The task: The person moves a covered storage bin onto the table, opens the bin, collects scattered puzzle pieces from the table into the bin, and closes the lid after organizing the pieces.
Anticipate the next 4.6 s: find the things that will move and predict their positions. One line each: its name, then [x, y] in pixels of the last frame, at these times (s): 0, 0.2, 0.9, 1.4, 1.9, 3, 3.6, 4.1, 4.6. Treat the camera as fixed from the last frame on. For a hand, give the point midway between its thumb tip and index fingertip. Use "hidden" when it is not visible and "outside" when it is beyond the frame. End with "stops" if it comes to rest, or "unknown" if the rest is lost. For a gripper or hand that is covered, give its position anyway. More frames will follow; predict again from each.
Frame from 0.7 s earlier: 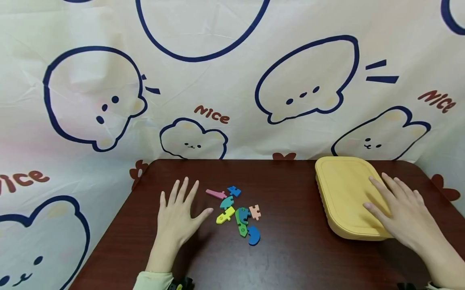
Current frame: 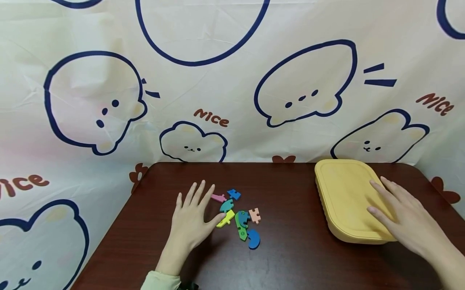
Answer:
right hand: [365, 193] [368, 193] [377, 204] [385, 207] [389, 214] [389, 225] [386, 229] [389, 234] [384, 237]

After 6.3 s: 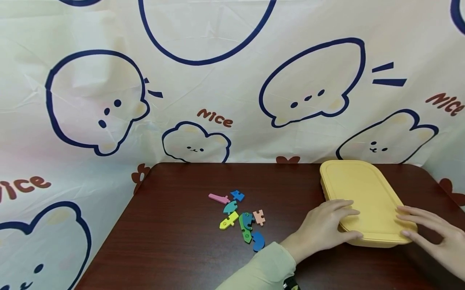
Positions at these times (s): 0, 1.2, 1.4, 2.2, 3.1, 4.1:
yellow plastic bin lid: [363, 201] [363, 201] [364, 200] [364, 201] [364, 201] [373, 192]
left hand: [357, 224] [339, 200] [337, 197] [332, 198] [333, 199] [340, 192]
right hand: [393, 224] [389, 198] [390, 197] [394, 198] [394, 198] [408, 192]

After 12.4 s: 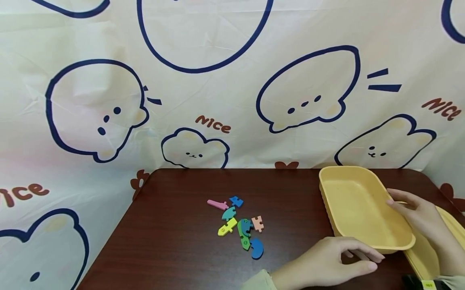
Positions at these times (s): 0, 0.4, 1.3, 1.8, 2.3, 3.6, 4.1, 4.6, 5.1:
yellow plastic storage bin: [363, 210] [363, 210] [362, 210] [355, 210] [349, 210] stops
left hand: [375, 263] [359, 259] [307, 243] [288, 236] [277, 239] [258, 254] [256, 253] [256, 251] [257, 247]
right hand: [382, 196] [385, 197] [386, 198] [378, 199] [371, 198] stops

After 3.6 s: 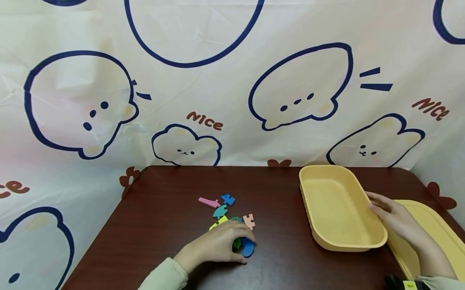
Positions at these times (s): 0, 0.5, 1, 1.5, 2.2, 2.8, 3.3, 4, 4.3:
rounded blue puzzle piece: [248, 247] [247, 248] [248, 246] [249, 242] [258, 235] [273, 231] [296, 230] [313, 224] [316, 221]
left hand: [248, 253] [247, 251] [247, 249] [248, 246] [257, 238] [274, 234] [295, 234] [311, 227] [315, 223]

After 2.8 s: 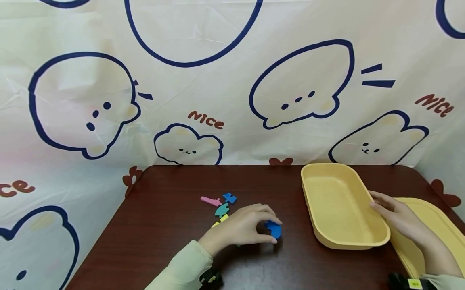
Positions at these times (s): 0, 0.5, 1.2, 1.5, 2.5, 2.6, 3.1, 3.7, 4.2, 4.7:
rounded blue puzzle piece: [275, 230] [297, 228] [314, 222] [317, 219] [330, 212] stops
left hand: [275, 233] [296, 232] [312, 226] [316, 222] [328, 216] [330, 216] stops

